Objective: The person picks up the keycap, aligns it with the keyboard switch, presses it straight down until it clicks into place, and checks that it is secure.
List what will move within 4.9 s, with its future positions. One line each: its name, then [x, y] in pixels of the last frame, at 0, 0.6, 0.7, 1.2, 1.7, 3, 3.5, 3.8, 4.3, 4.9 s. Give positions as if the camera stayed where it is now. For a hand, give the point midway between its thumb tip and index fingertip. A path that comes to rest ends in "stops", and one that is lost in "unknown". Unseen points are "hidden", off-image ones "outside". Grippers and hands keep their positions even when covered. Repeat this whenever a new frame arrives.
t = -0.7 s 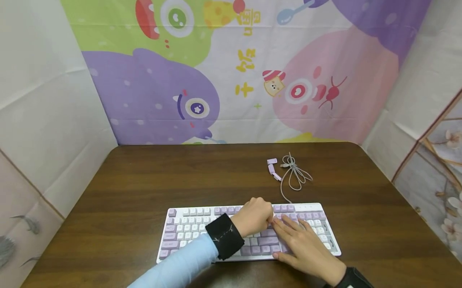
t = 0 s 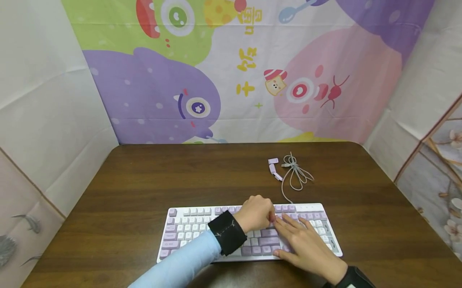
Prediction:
long lilac keycap: [272, 169] [272, 169] [272, 169] [272, 169] [272, 169] hidden [253, 186] [248, 190] [244, 194] [252, 197]
left hand: [266, 217] [266, 227] [265, 229] [263, 232] [264, 228] [262, 172] [248, 182] [244, 186] [240, 190] [241, 196]
right hand: [270, 232] [269, 237] [269, 237] [269, 236] [283, 228] [320, 241] stops

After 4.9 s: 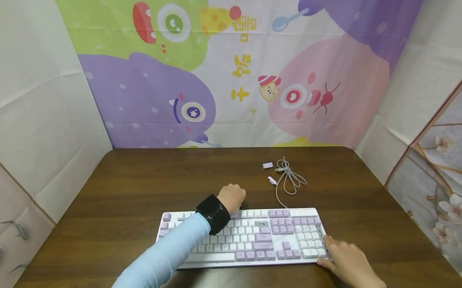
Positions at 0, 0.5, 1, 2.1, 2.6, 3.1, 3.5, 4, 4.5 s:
long lilac keycap: [248, 201] [255, 203] hidden [265, 221] hidden hidden hidden [264, 219] hidden
left hand: [236, 200] [247, 199] [257, 211] [257, 216] stops
right hand: [313, 246] [313, 245] [301, 237] [260, 233] stops

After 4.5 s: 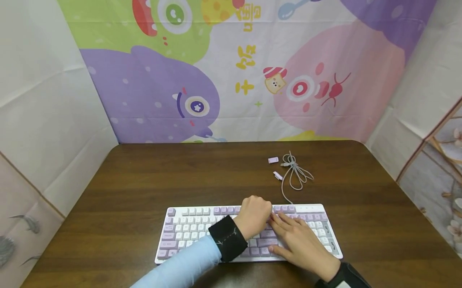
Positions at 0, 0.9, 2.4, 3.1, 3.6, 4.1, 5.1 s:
long lilac keycap: [278, 175] [278, 175] [278, 175] [279, 177] hidden hidden [329, 229]
left hand: [261, 213] [262, 209] [269, 182] [271, 179] [267, 182] [259, 188] [318, 221]
right hand: [264, 229] [264, 232] [321, 241] stops

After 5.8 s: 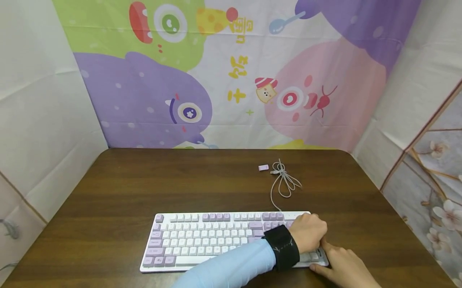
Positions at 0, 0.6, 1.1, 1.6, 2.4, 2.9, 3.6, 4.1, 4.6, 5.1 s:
left hand: [311, 233] [309, 232] [309, 232] [310, 230] [306, 229] [306, 225] [300, 235] [300, 237] [302, 233] [299, 235]
right hand: [307, 249] [306, 251] [306, 248] [306, 248] [307, 245] [313, 236] stops

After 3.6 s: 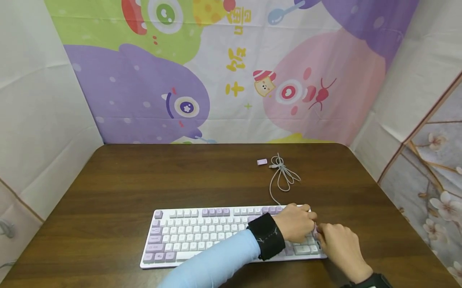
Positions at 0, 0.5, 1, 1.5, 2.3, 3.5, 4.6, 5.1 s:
left hand: [299, 228] [300, 230] [302, 227] [298, 229] [298, 229] [298, 232] [261, 168] [259, 166]
right hand: [311, 231] [310, 230] [311, 229] [310, 230] [311, 234] [313, 235] [311, 243] [310, 244]

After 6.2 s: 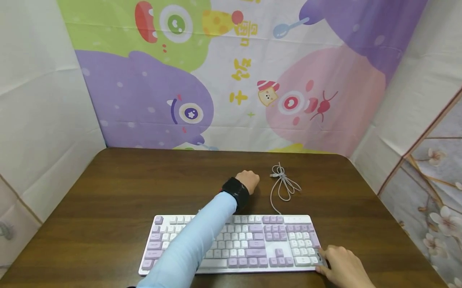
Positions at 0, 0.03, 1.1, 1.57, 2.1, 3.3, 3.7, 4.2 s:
left hand: [248, 183] [248, 183] [237, 180] [237, 183] [284, 210] [309, 254] [295, 248] [282, 243]

